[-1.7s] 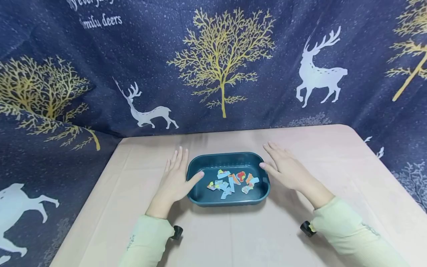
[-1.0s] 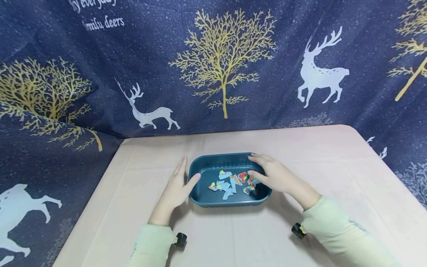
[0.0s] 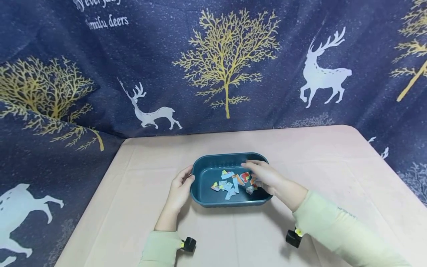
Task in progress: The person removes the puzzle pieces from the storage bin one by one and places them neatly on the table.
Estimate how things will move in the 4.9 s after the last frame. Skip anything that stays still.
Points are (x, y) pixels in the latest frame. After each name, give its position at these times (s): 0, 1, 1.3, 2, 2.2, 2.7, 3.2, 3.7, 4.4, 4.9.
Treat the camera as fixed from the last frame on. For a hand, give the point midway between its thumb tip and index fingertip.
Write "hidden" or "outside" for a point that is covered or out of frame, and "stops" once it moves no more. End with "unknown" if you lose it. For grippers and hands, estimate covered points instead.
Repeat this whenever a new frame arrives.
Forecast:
small orange puzzle piece: hidden hidden hidden (240, 178) (239, 178) (237, 177) (237, 176) (237, 174) (245, 167) (258, 164)
right hand: (244, 162) (242, 170) (241, 170) (243, 169) (243, 171) (238, 177) (240, 177) (240, 172) (250, 164) (262, 160)

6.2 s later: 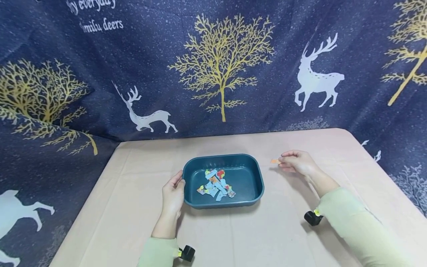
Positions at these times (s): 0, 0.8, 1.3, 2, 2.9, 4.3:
right hand: (280, 158) (280, 157) (282, 156) (286, 155) (269, 150) (234, 166)

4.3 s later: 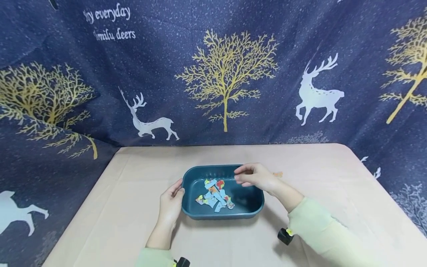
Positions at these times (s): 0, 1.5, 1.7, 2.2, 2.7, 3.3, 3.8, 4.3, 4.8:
long blue puzzle piece with red and grey pattern: (228, 201) (228, 202) (228, 202) (231, 201) (231, 199) (230, 198) (232, 192) (238, 186) (246, 183)
right hand: (235, 176) (222, 195) (222, 196) (222, 196) (225, 194) (224, 190) (229, 184) (238, 178) (250, 175)

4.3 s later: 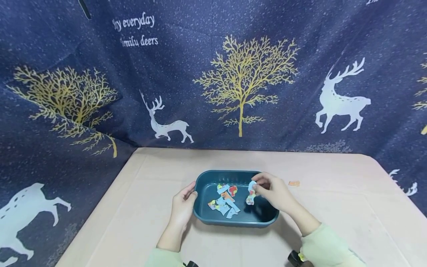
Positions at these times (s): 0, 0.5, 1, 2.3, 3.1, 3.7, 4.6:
long blue puzzle piece with red and grey pattern: (252, 193) (260, 189) (269, 187) (294, 184) (308, 179) (316, 178) (316, 179)
right hand: (252, 184) (265, 182) (277, 181) (304, 182) (321, 180) (330, 177) (327, 178)

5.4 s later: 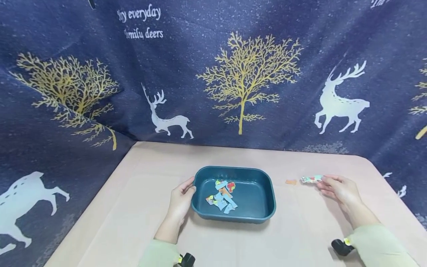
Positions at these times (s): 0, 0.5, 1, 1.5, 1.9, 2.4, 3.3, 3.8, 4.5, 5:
right hand: (322, 178) (318, 178) (321, 180) (324, 179) (314, 176) (301, 170) (281, 170) (267, 172) (247, 177) (240, 179)

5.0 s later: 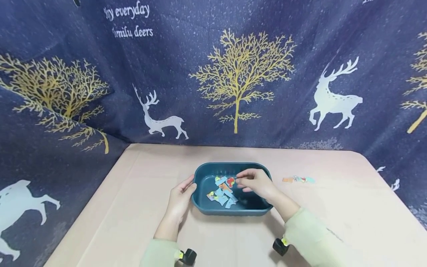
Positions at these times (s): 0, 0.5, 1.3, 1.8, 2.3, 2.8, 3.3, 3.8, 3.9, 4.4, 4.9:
narrow light blue puzzle piece: (230, 196) (230, 196) (229, 195) (228, 193) (229, 191) (236, 189) (240, 186) (248, 183) (250, 183) (261, 182) (272, 182)
right hand: (236, 179) (231, 182) (228, 194) (228, 195) (228, 189) (233, 182) (240, 180) (249, 178) (251, 178) (262, 177) (275, 177)

